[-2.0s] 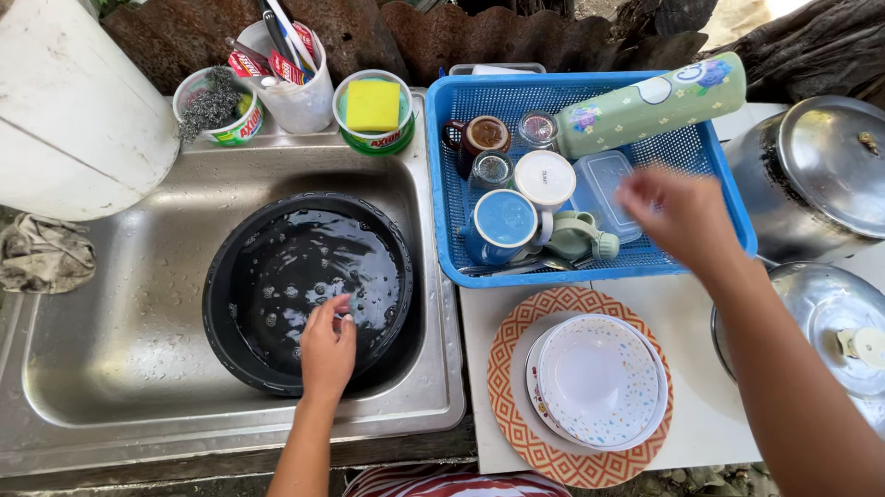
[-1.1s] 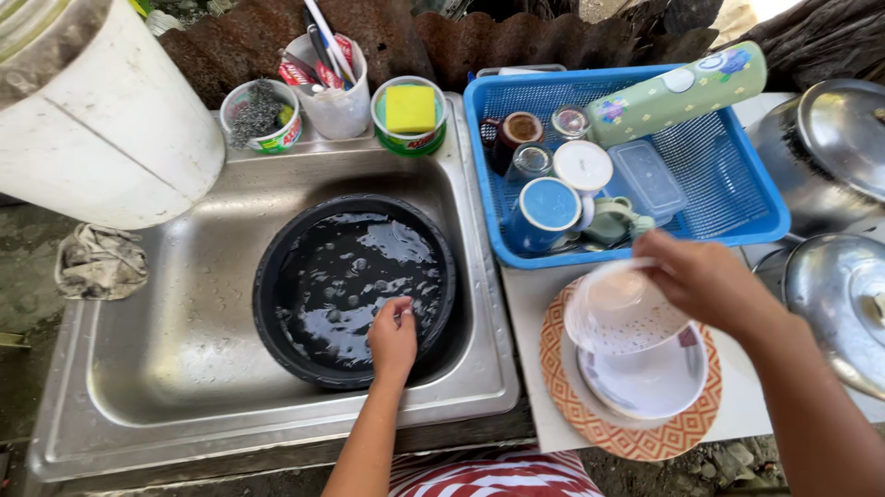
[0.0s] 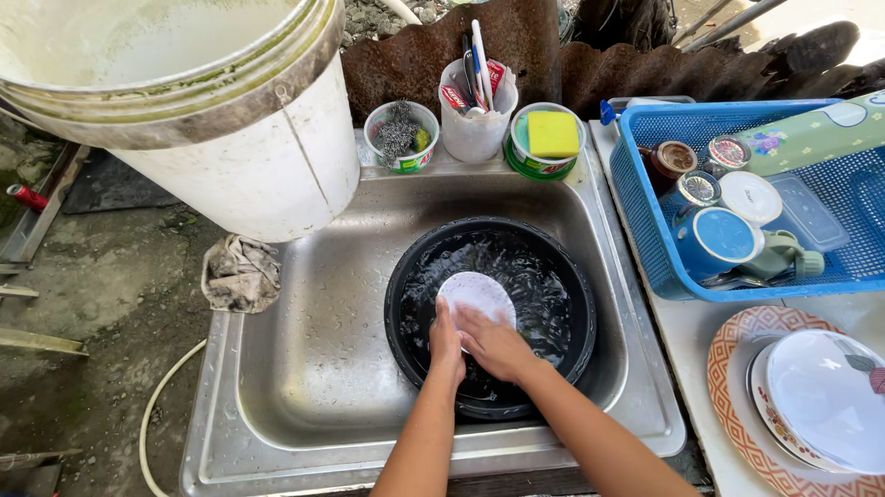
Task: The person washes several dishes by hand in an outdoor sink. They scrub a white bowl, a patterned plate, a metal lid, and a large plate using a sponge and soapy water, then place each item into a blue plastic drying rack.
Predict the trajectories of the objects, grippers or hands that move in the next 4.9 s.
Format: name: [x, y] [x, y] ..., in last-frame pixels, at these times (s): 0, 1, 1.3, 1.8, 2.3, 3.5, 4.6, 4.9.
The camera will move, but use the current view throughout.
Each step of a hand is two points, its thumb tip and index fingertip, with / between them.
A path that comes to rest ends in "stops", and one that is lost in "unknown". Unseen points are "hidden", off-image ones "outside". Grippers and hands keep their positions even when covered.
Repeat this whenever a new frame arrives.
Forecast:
white bowl with colorful speckles: [476, 306] [484, 289] [482, 299] [483, 304] [492, 317] [488, 296] [472, 314] [477, 314]
left hand: [438, 300]/[462, 307] [476, 300]/[466, 291] [468, 296]/[468, 295] [468, 303]/[463, 300] [465, 304]/[472, 311] [511, 329]/[511, 316] [433, 300]/[455, 319] [436, 298]/[457, 322]
right hand: [465, 340]/[467, 315] [492, 345]/[480, 322] [494, 344]/[477, 319] [477, 355]/[468, 341] [483, 364]/[474, 329] [514, 290]/[513, 272] [477, 343]/[476, 328] [462, 348]/[455, 331]

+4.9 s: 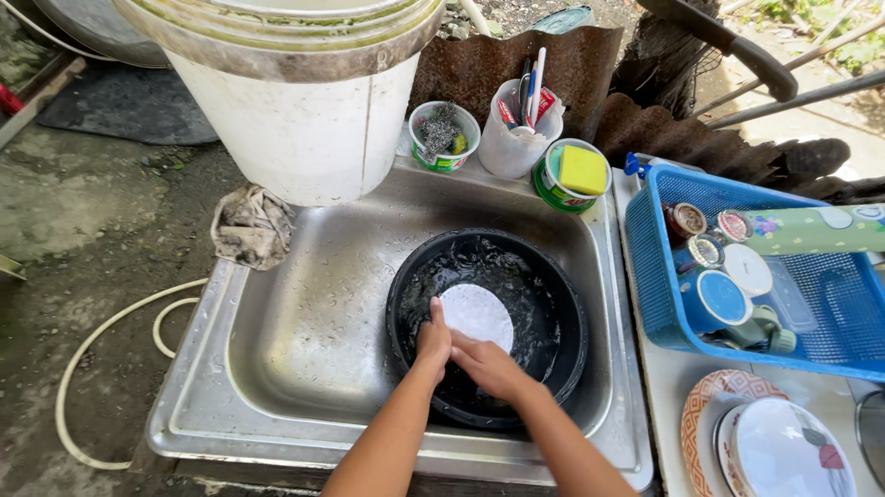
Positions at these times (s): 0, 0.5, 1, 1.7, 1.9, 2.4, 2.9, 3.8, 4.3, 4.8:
white bowl with colorful speckles: [474, 320] [472, 309] [465, 301] [474, 303] [459, 312] [469, 293] [470, 313] [455, 307] [504, 321] [633, 268]
left hand: [436, 298]/[446, 326] [437, 290]/[449, 316] [448, 295]/[450, 291] [490, 327]/[460, 288] [451, 296]/[453, 303] [468, 305]/[456, 297] [459, 298]/[456, 315] [475, 328]/[471, 320] [510, 333]/[507, 328] [545, 290]/[548, 277]
right hand: [457, 349]/[450, 332] [471, 367]/[457, 339] [469, 350]/[454, 324] [454, 351]/[450, 333] [454, 368]/[451, 335] [465, 344]/[460, 331] [469, 367]/[464, 341] [529, 290]/[498, 287] [533, 312]/[502, 322] [657, 292]/[684, 242]

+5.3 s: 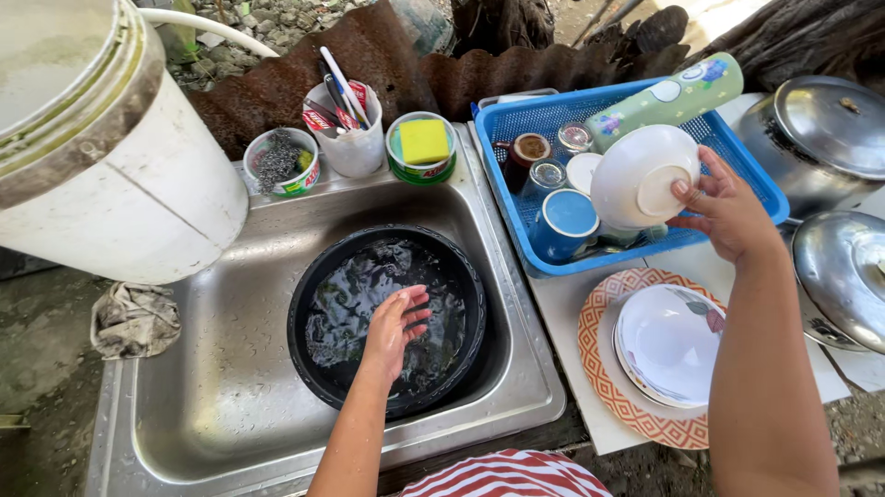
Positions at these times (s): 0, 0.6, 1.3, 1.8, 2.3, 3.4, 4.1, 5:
white bowl with colorful speckles: [644, 177] [656, 204] stops
white bowl with red and gray leaf print: [669, 344] [669, 344] [662, 347] [435, 299] [397, 331] [404, 329] [405, 323] [404, 317]
left hand: [404, 294]/[422, 289] [412, 296]/[426, 291] [415, 299]/[431, 294] [372, 332]/[380, 326] [358, 324]/[390, 321] [361, 328]/[378, 325] [369, 325]/[377, 320] [366, 321]/[376, 314]
right hand: [676, 185]/[696, 150] [711, 239]/[718, 234] [685, 312]/[695, 295] [461, 292]/[462, 276] [423, 314]/[412, 279] [404, 368]/[378, 356] [416, 361]/[390, 351] [418, 345]/[396, 319]

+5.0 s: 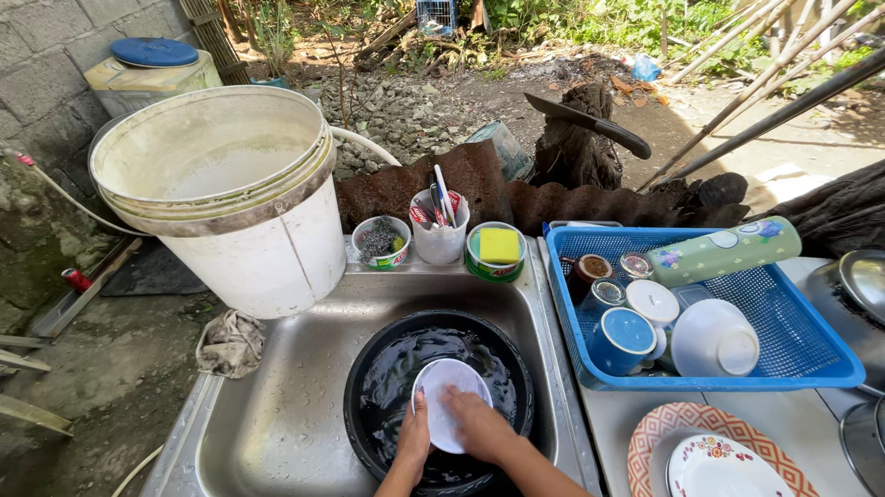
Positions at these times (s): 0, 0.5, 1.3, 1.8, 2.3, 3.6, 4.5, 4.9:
white bowl with red and gray leaf print: [451, 402] [443, 407] [426, 392] [427, 396] [439, 392] [424, 394] [427, 397] [434, 401]
left hand: [415, 396]/[423, 393] [409, 396]/[416, 396] [404, 396]/[422, 408] [410, 396]/[415, 402] [430, 404]/[419, 391] [390, 390]/[410, 390] [394, 388]/[414, 396] [404, 392]/[420, 406]
right hand: [460, 433]/[444, 401] [445, 448]/[421, 435] [458, 450]/[431, 422] [453, 466]/[432, 413] [428, 448]/[419, 427] [435, 457]/[403, 429] [452, 449]/[424, 416] [435, 461]/[412, 423]

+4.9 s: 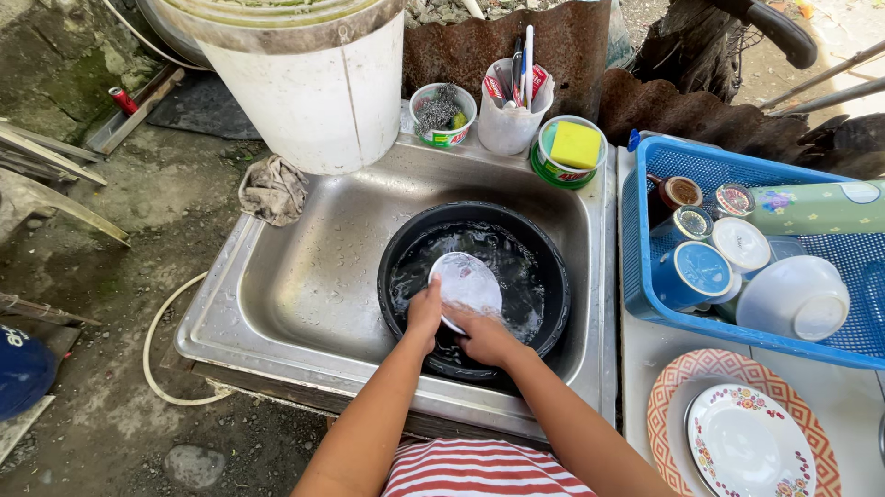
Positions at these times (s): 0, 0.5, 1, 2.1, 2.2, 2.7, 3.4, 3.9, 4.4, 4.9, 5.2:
left hand: [436, 277]/[448, 293] [451, 283]/[445, 280] [434, 275]/[443, 290] [423, 270]/[435, 288] [435, 273]/[447, 286] [436, 277]/[447, 293] [442, 276]/[451, 282] [465, 300]/[459, 285] [453, 289]/[455, 290] [443, 280]/[434, 282] [446, 281]/[453, 292]
right hand: [457, 343]/[440, 305] [482, 324]/[471, 302] [475, 330]/[467, 290] [479, 335]/[453, 310] [486, 323]/[473, 298] [478, 330]/[473, 300] [461, 345]/[442, 306] [466, 328]/[468, 320] [455, 328]/[445, 304] [473, 331]/[461, 305] [455, 335]/[448, 308]

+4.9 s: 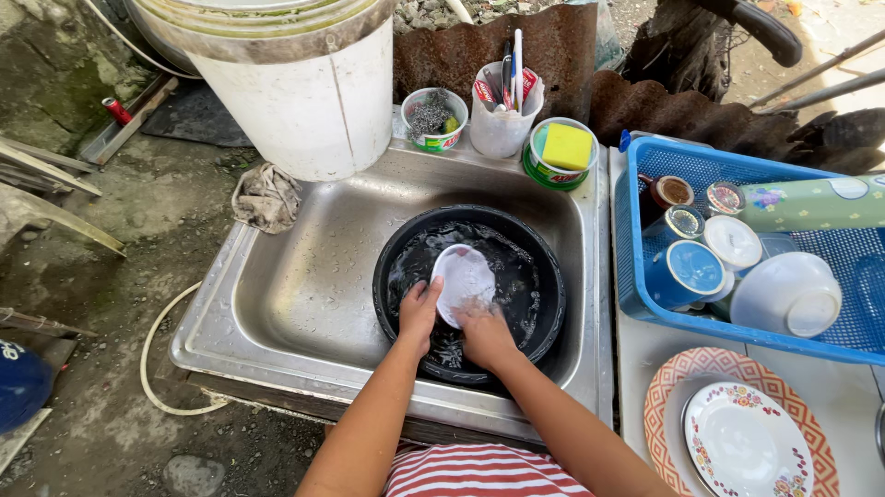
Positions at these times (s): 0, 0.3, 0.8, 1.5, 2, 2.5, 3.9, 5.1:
white bowl with red and gray leaf print: [463, 284] [463, 286] [456, 285] [460, 285] [477, 277] [461, 284] [458, 300] [444, 289]
left hand: [440, 283]/[430, 286] [442, 284]/[451, 295] [440, 286]/[439, 281] [428, 276]/[441, 275] [437, 266]/[452, 269] [412, 273]/[442, 275] [439, 290]/[460, 298] [416, 285]/[427, 280]
right hand: [471, 334]/[458, 308] [452, 338]/[444, 312] [458, 336]/[452, 307] [447, 324]/[436, 310] [455, 300]/[455, 276] [496, 259]/[481, 259] [479, 297]/[488, 279] [517, 283]/[507, 287]

